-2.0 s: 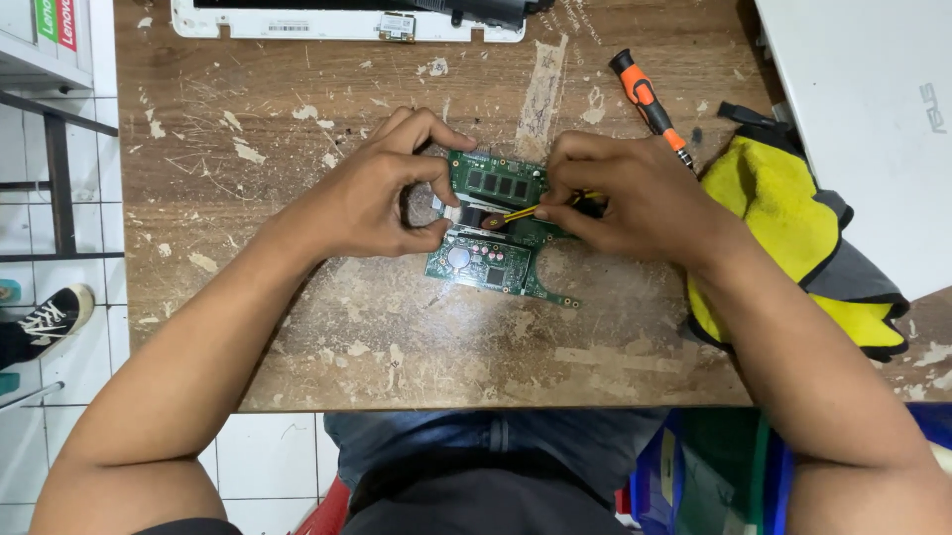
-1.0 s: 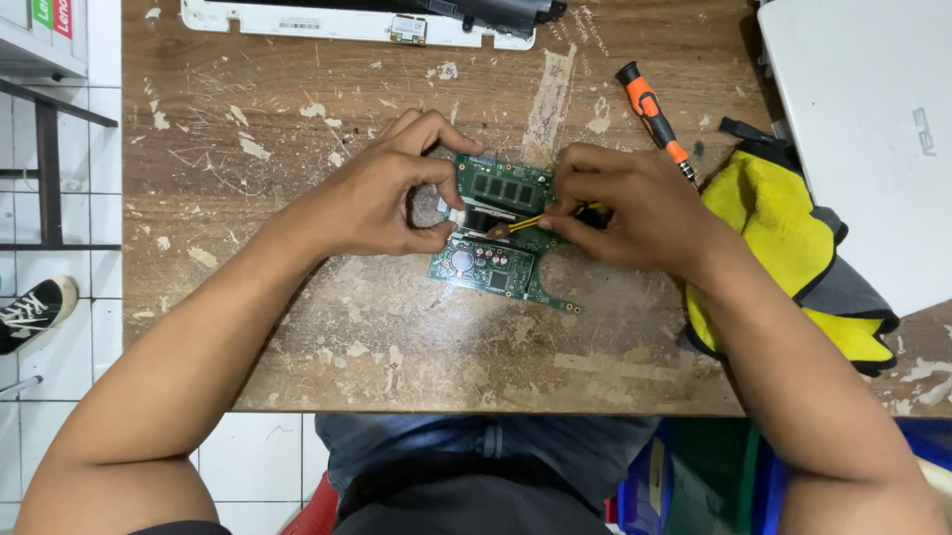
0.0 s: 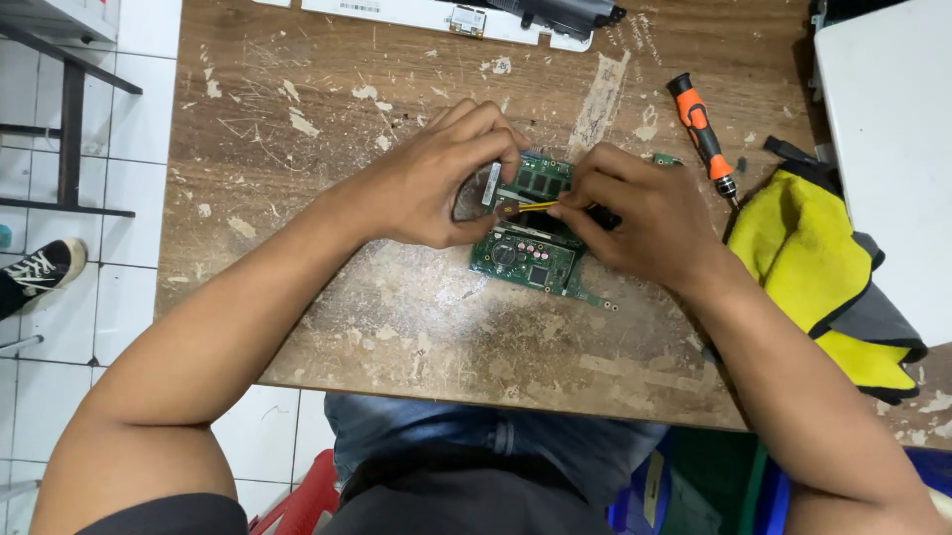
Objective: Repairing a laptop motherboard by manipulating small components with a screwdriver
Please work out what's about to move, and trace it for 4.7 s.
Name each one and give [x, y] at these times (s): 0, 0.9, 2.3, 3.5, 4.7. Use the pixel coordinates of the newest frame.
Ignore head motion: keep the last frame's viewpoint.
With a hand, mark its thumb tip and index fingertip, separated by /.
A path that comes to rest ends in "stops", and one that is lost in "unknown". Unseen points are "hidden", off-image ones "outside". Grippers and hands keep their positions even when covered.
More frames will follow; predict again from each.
left hand: [496, 222]/[504, 186] [490, 223]/[507, 184] [488, 224]/[508, 210] [493, 221]/[534, 168] [491, 225]/[526, 187]

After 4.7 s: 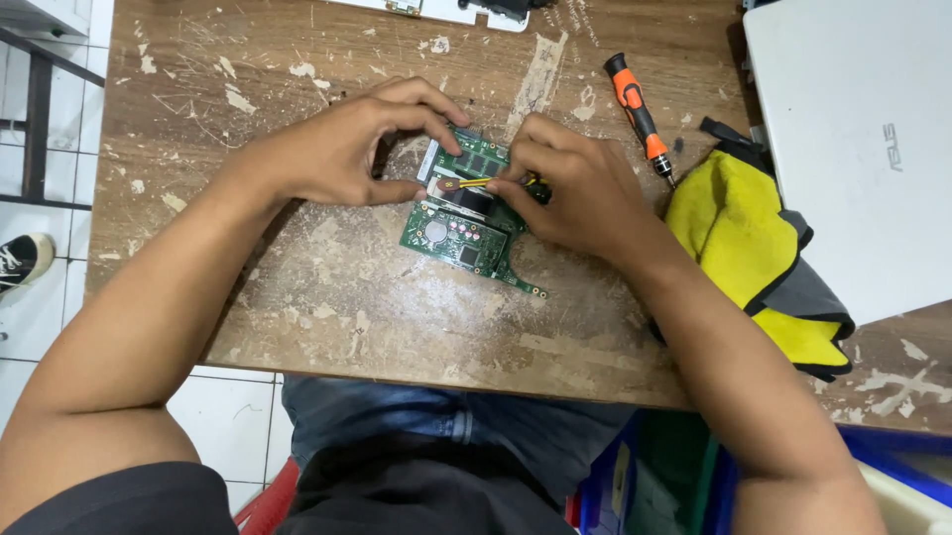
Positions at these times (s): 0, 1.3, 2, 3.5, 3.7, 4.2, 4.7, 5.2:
yellow toothbrush: [503, 181] [552, 139] [549, 152] [565, 137] [560, 140] [542, 136] [542, 140] [556, 127]
left hand: [424, 201]/[456, 162] [447, 230]/[471, 170] [451, 223]/[464, 205] [416, 152]/[429, 155] [400, 112]/[413, 127] [452, 146]/[450, 107] [442, 151]/[417, 148] [442, 139]/[422, 145]
right hand: [490, 187]/[523, 188] [551, 142]/[552, 138] [554, 150]/[549, 148] [583, 144]/[568, 130] [575, 147]/[559, 134] [547, 144]/[532, 122] [542, 133]/[528, 126] [548, 115]/[538, 105]

